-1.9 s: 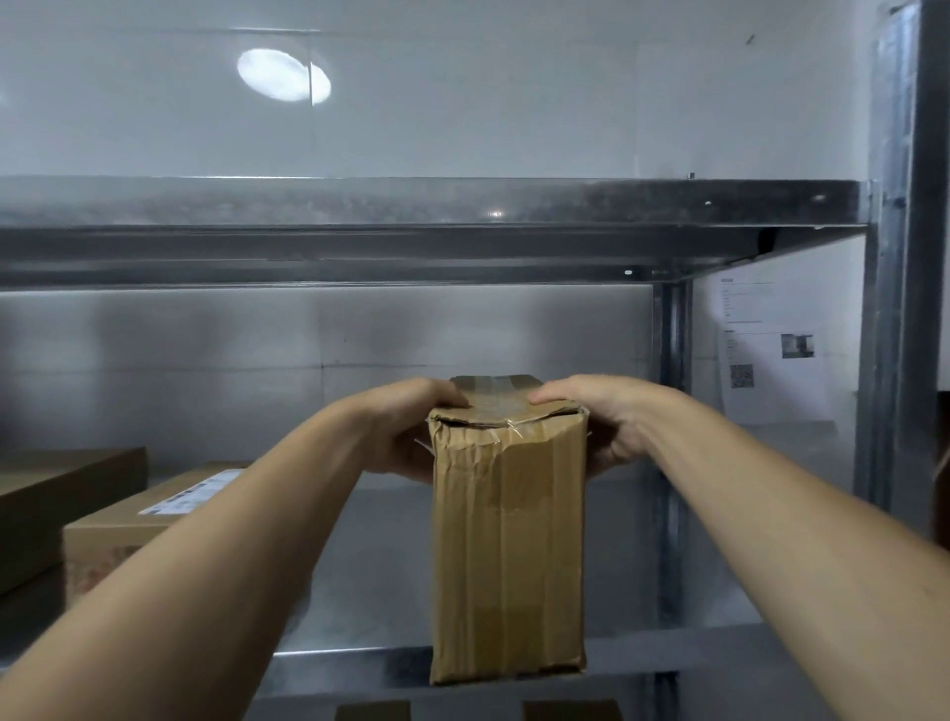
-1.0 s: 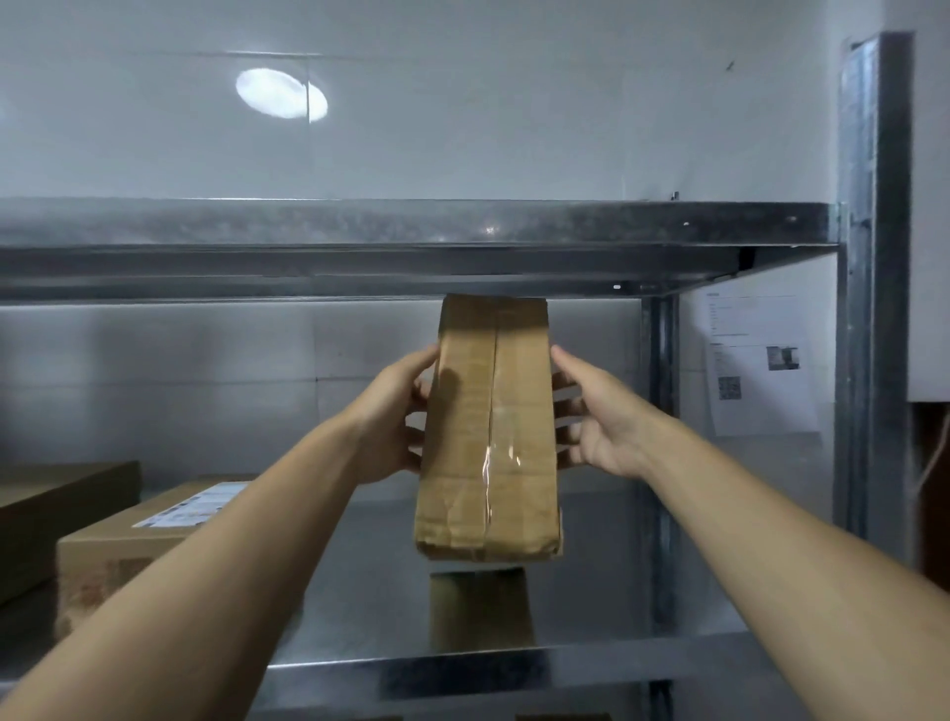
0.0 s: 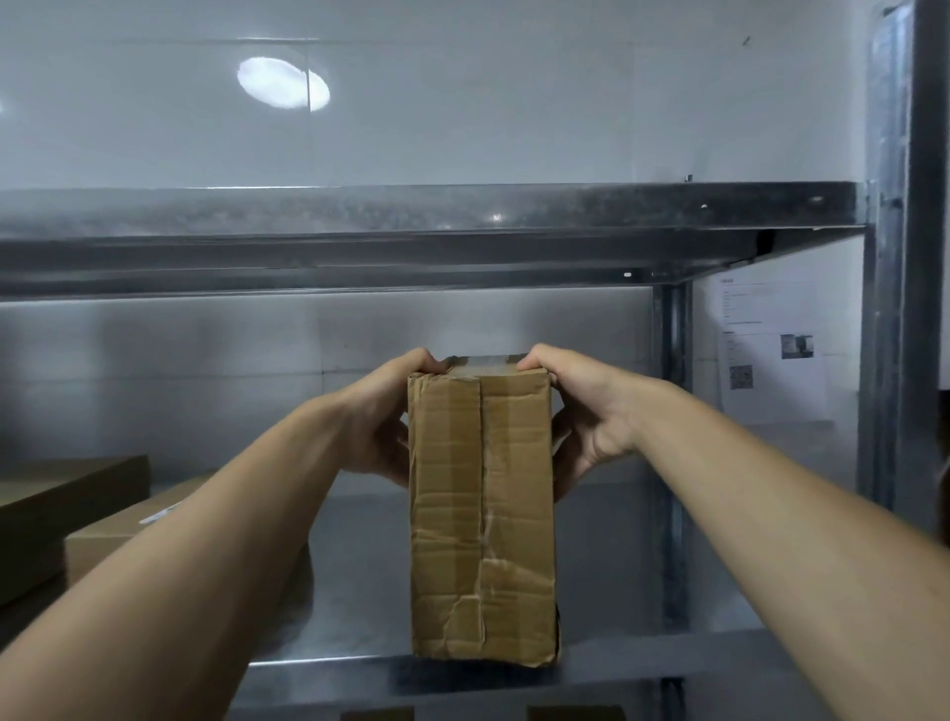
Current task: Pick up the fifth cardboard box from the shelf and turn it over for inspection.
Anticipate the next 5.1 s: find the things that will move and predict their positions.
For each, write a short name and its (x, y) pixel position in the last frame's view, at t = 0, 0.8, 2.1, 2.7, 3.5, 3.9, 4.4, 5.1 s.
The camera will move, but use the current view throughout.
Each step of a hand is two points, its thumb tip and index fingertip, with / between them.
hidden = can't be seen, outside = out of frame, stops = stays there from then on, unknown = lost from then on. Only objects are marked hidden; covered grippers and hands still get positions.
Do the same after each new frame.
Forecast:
worn wide cardboard box with small white label: (482, 510) (502, 414) (513, 529) (534, 516) (535, 529) (529, 541) (539, 539) (539, 539)
left hand: (447, 375)/(450, 408) (428, 351)/(459, 398) (461, 422)/(460, 461) (430, 459)/(421, 525) (443, 420)/(458, 479) (450, 423)/(466, 480) (424, 414)/(408, 433) (163, 472)/(164, 497)
right hand: (512, 385)/(516, 413) (581, 332)/(540, 372) (526, 408)/(527, 443) (599, 422)/(607, 443) (598, 423)/(577, 470) (590, 475)/(579, 493) (617, 422)/(610, 425) (280, 471)/(267, 488)

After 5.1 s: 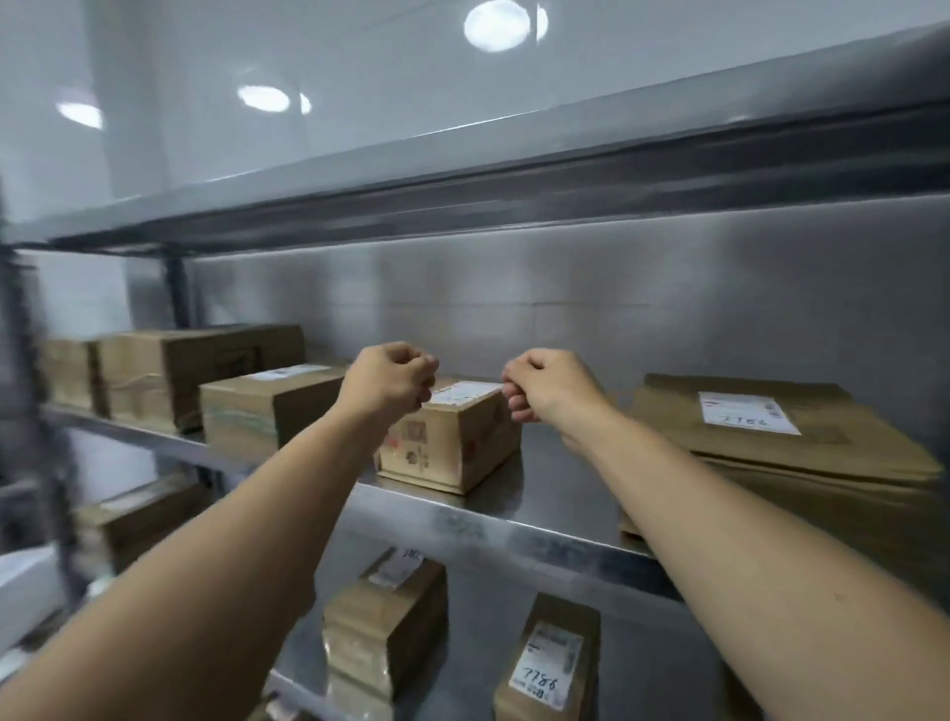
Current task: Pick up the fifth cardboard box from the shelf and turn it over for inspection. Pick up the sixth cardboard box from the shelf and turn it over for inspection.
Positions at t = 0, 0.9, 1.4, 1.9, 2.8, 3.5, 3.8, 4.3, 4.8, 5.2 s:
small FuLuWa cardboard box with shipping label: (141, 520) (141, 520) (141, 520) (141, 520) (141, 520) (141, 521) (143, 517) (133, 505) (121, 512) (120, 518)
left hand: (432, 360)/(433, 378) outside outside (26, 519)/(24, 523) (90, 483)/(92, 485) (114, 493)/(111, 509) (111, 489)/(109, 501) (97, 484)/(83, 492) (85, 479)/(74, 495) (78, 490)/(67, 502)
right hand: (510, 373)/(502, 383) (30, 540)/(1, 561) (58, 536)/(37, 552) (68, 519)/(51, 528) (136, 498)/(122, 506) (140, 522)/(136, 523) (139, 520)/(139, 521) (140, 504)/(125, 513) (127, 505)/(125, 511) (123, 516)/(120, 525)

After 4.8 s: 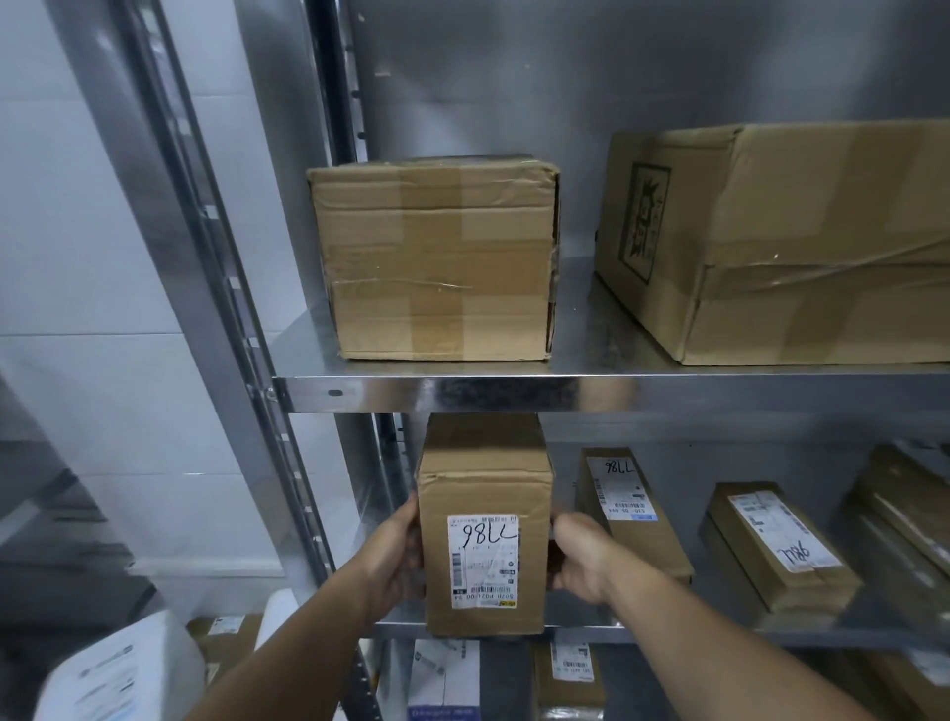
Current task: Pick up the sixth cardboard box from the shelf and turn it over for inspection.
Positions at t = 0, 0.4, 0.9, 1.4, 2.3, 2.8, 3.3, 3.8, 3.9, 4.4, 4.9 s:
small FuLuWa cardboard box with shipping label: (484, 525) (490, 534) (488, 501) (484, 519) (486, 535) (483, 531) (482, 521) (486, 529) (485, 530) (479, 526) (476, 530)
left hand: (422, 498)/(449, 533) (427, 521)/(446, 550) (417, 510)/(438, 521) (416, 494)/(434, 519) (430, 489)/(456, 512) (409, 486)/(423, 515) (414, 467)/(437, 486) (421, 492)/(445, 490) (423, 493)/(445, 491) (421, 490)/(440, 492) (424, 479)/(439, 510)
right hand: (533, 511)/(516, 522) (542, 531)/(523, 545) (544, 508)/(532, 512) (543, 472)/(528, 479) (536, 490)/(530, 507) (551, 523)/(538, 518) (535, 492)/(520, 513) (538, 504)/(526, 505) (540, 504)/(526, 508) (542, 507)/(525, 504) (534, 497)/(527, 491)

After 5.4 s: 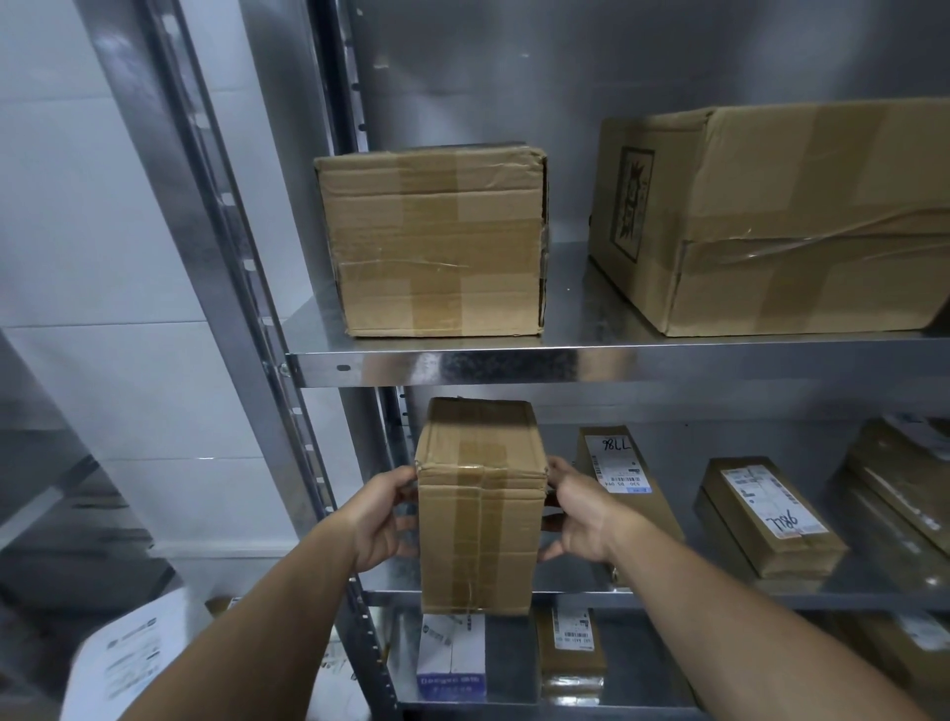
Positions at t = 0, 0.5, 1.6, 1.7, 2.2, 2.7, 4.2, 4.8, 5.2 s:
small FuLuWa cardboard box with shipping label: (481, 505) (475, 474) (479, 491) (479, 493) (488, 487) (471, 499) (486, 493) (479, 493) (475, 494)
left hand: (421, 472)/(444, 487) (414, 472)/(435, 475) (425, 467)/(440, 474) (425, 470)/(437, 476) (410, 442)/(418, 447) (428, 471)/(445, 479) (454, 487)/(463, 500) (431, 417)/(444, 453) (450, 438)/(455, 458)
right hand: (540, 469)/(529, 464) (539, 453)/(525, 451) (531, 456)/(521, 459) (530, 458)/(516, 464) (548, 474)/(530, 472) (537, 507)/(516, 498) (513, 465)/(511, 477) (514, 419)/(507, 441) (494, 441)/(502, 458)

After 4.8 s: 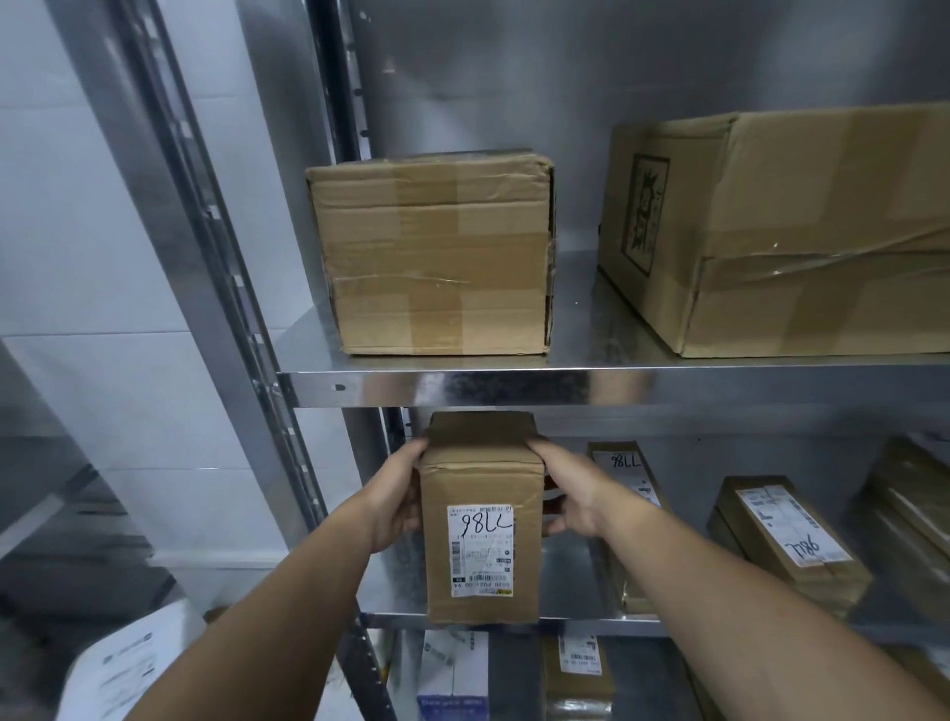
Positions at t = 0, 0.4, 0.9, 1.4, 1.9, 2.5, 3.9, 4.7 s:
small FuLuWa cardboard box with shipping label: (481, 516) (478, 517) (468, 525) (474, 492) (482, 511) (482, 534) (486, 523) (457, 524)
left hand: (432, 435)/(445, 473) (452, 457)/(457, 478) (440, 476)/(432, 485) (440, 451)/(450, 467) (439, 464)/(461, 488) (457, 534)/(456, 527) (453, 504)/(462, 502) (407, 484)/(425, 497)
right hand: (519, 438)/(511, 460) (498, 461)/(506, 477) (483, 475)/(501, 481) (502, 436)/(503, 458) (505, 459)/(511, 479) (499, 542)/(505, 533) (514, 532)/(513, 531) (515, 508)/(513, 508)

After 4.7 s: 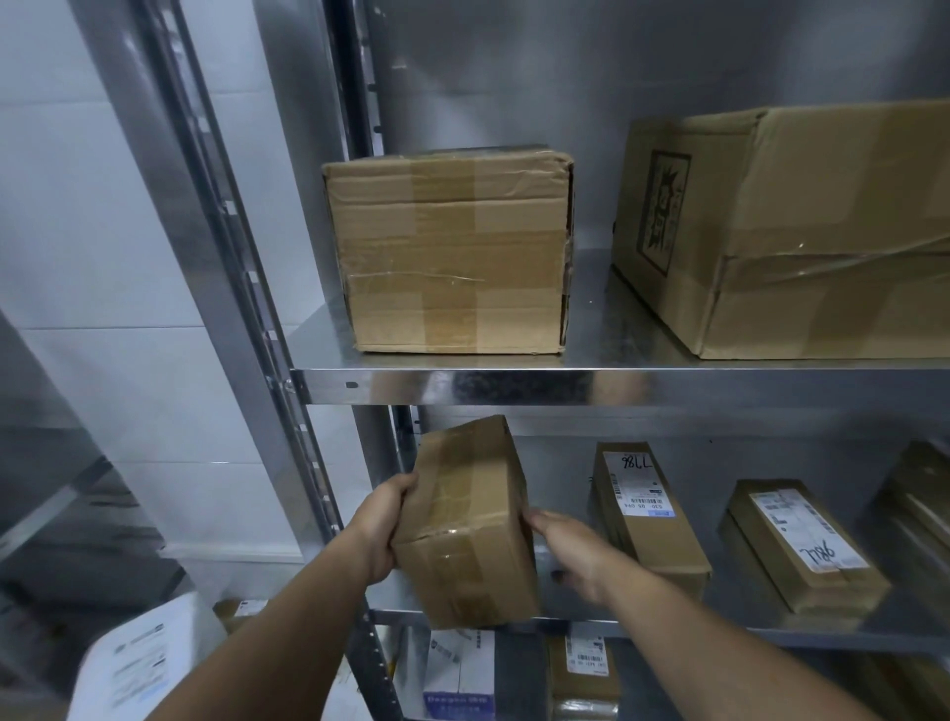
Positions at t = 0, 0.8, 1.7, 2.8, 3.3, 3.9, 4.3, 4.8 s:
small FuLuWa cardboard box with shipping label: (466, 523) (477, 552) (482, 507) (485, 526) (481, 490) (480, 506) (488, 531) (492, 532)
left hand: (417, 482)/(435, 496) (463, 533)/(451, 532) (413, 436)/(447, 472) (453, 467)/(455, 492) (442, 433)/(458, 462) (443, 488)/(453, 497) (461, 529)/(454, 525) (466, 528)/(460, 530)
right hand: (525, 508)/(522, 508) (502, 529)/(525, 536) (545, 440)/(528, 483) (502, 463)/(525, 481) (520, 423)/(511, 464) (520, 487)/(522, 501) (501, 517)/(531, 527) (517, 527)/(535, 530)

